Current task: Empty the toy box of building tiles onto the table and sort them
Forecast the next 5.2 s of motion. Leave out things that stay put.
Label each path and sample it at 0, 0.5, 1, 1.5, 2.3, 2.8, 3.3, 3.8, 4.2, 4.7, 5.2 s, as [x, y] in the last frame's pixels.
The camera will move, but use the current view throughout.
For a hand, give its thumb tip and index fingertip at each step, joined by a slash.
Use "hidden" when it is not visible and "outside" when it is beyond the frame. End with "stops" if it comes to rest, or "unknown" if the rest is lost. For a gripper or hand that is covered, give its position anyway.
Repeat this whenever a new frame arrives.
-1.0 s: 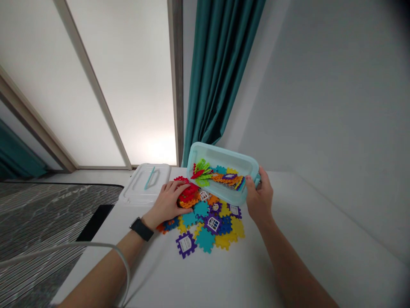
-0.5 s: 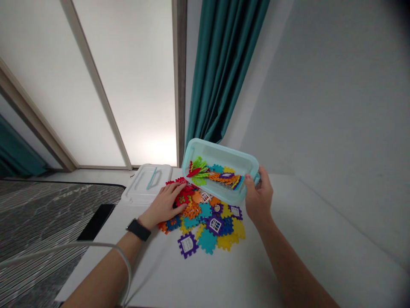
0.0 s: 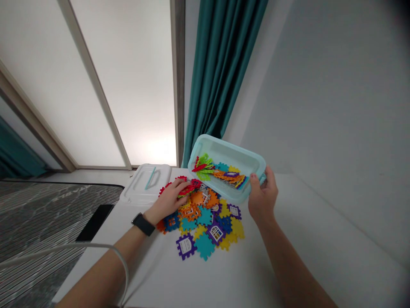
light teal plastic toy box: [227, 169] [236, 167] [223, 168] [216, 175] [220, 169] [216, 172] [213, 177] [208, 174] [208, 173] [213, 169] [218, 171]
left hand: [188, 195]/[193, 187] [206, 201]/[210, 193] [211, 184]/[212, 168] [207, 186]/[205, 186] [182, 201]/[185, 200] [228, 189]/[229, 167] [219, 187]/[222, 179] [213, 185]/[218, 177] [218, 184]/[224, 174] [207, 196]/[216, 183] [197, 202]/[207, 186]
right hand: [252, 173]/[260, 164] [263, 173]/[271, 164] [251, 173]/[257, 160] [244, 177]/[248, 165] [247, 173]/[253, 161] [243, 176]/[247, 163] [242, 178]/[245, 165] [237, 177]/[240, 164] [236, 181]/[237, 166] [240, 177]/[244, 163] [241, 181]/[246, 168]

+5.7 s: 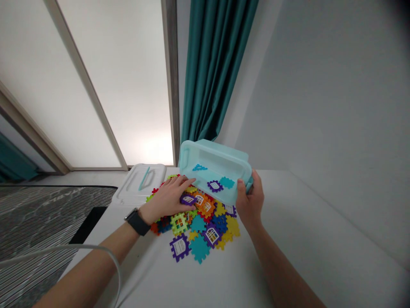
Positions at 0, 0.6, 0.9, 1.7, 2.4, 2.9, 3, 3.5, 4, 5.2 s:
light teal plastic toy box: [215, 169] [217, 169] [215, 170] [231, 167] [230, 165] [205, 162] [192, 163] [121, 150] [102, 154] [93, 166]
white box lid with teal handle: [140, 184] [140, 184] [140, 184] [140, 184] [140, 184] [140, 184] [140, 184] [140, 184] [140, 184] [155, 153]
left hand: [195, 210]/[196, 181] [221, 188]/[219, 173] [223, 195]/[228, 188] [210, 203]/[212, 198] [186, 184]/[186, 178] [151, 159]/[158, 158] [146, 159]/[154, 161] [92, 158]/[99, 159] [71, 162]/[80, 168] [60, 177]/[66, 180]
right hand: [240, 181]/[246, 168] [240, 184]/[246, 171] [240, 183]/[246, 171] [252, 182]/[261, 170] [255, 179]/[266, 170] [238, 168]/[243, 157] [227, 163]/[231, 152] [171, 151]/[166, 144] [148, 179]/[139, 180] [165, 149]/[161, 148]

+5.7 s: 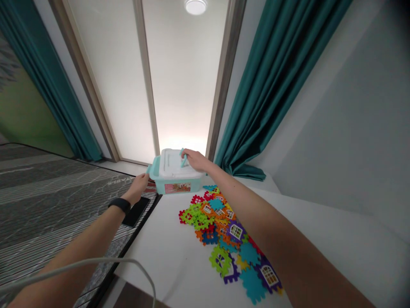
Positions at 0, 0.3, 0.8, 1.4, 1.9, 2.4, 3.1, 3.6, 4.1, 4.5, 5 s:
light teal plastic toy box: [178, 176] [181, 177] [181, 176] [187, 172] stops
pile of colorful building tiles: [229, 234] [229, 234] [229, 234] [229, 234] [233, 232] [224, 228] [223, 225] [223, 223] stops
left hand: [156, 172]/[156, 179] [152, 170]/[157, 176] [159, 169]/[163, 170] [162, 164]/[153, 159] [233, 226]/[237, 209] [241, 241]/[250, 221] outside/[272, 251] [237, 269]/[242, 232] [200, 224]/[200, 201] [224, 276]/[231, 228] [221, 251]/[233, 230]
right hand: [189, 157]/[182, 160] [194, 159]/[182, 155] [210, 171]/[201, 170] [218, 166]/[208, 163] [264, 222]/[257, 209] [259, 239]/[256, 217] [257, 290]/[263, 240] [245, 277]/[248, 234] [253, 257]/[257, 226] [245, 253]/[246, 223] [267, 211]/[263, 202]

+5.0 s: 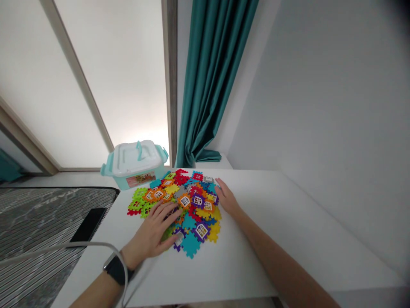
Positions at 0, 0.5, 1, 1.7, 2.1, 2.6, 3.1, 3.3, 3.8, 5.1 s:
left hand: [176, 233]/[184, 211] [171, 219]/[178, 201] [187, 199]/[187, 189] [175, 196]/[175, 196] [184, 205]/[187, 192] [182, 202]/[185, 191] [171, 194]/[174, 191] [171, 195]/[175, 193] [177, 203]/[182, 195] [176, 209]/[178, 198]
right hand: [215, 185]/[214, 179] [201, 180]/[199, 176] [200, 200]/[198, 186] [201, 200]/[194, 190] [204, 197]/[201, 185] [203, 198]/[201, 188] [210, 196]/[207, 186] [209, 197]/[204, 187] [204, 201]/[199, 196] [202, 199]/[198, 194]

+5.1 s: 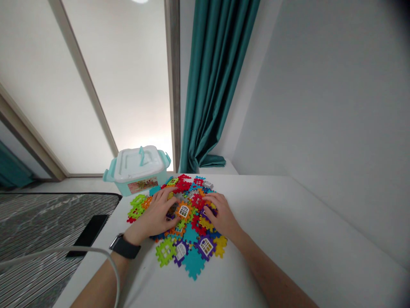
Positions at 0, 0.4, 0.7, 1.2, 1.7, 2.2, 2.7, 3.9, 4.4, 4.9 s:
red window tile: [198, 202] [197, 202] [196, 204] [195, 210] [192, 207] [193, 211] [193, 210] [197, 214] [197, 211] [195, 206]
left hand: [178, 217]/[180, 206] [184, 211]/[185, 198] [188, 212]/[189, 202] [192, 218]/[194, 200] [194, 218]/[186, 203] [194, 222]/[187, 207] [191, 218]/[191, 200] [188, 213]/[194, 205] [190, 221]/[194, 205] [188, 215]/[189, 200]
right hand: [205, 207]/[201, 201] [202, 209]/[198, 202] [203, 208]/[196, 205] [204, 207]/[196, 207] [198, 218]/[197, 200] [197, 221]/[195, 201] [198, 220]/[199, 207] [197, 225]/[195, 205] [197, 222]/[197, 202] [201, 215]/[198, 199]

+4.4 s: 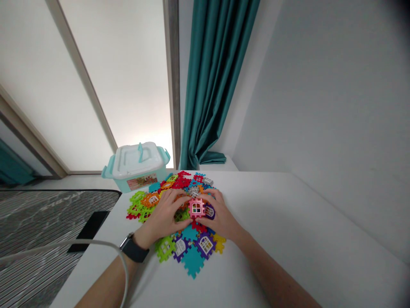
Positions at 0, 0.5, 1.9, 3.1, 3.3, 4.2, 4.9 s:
red window tile: [197, 208] [194, 202] [233, 199] [223, 179] [222, 175] stops
left hand: [190, 218]/[193, 201] [188, 211]/[189, 196] [199, 211]/[203, 208] [195, 214]/[202, 206] stops
right hand: [196, 219]/[196, 198] [200, 211]/[198, 195] [234, 204]/[231, 200] [222, 193]/[221, 181] [221, 187]/[219, 177] stops

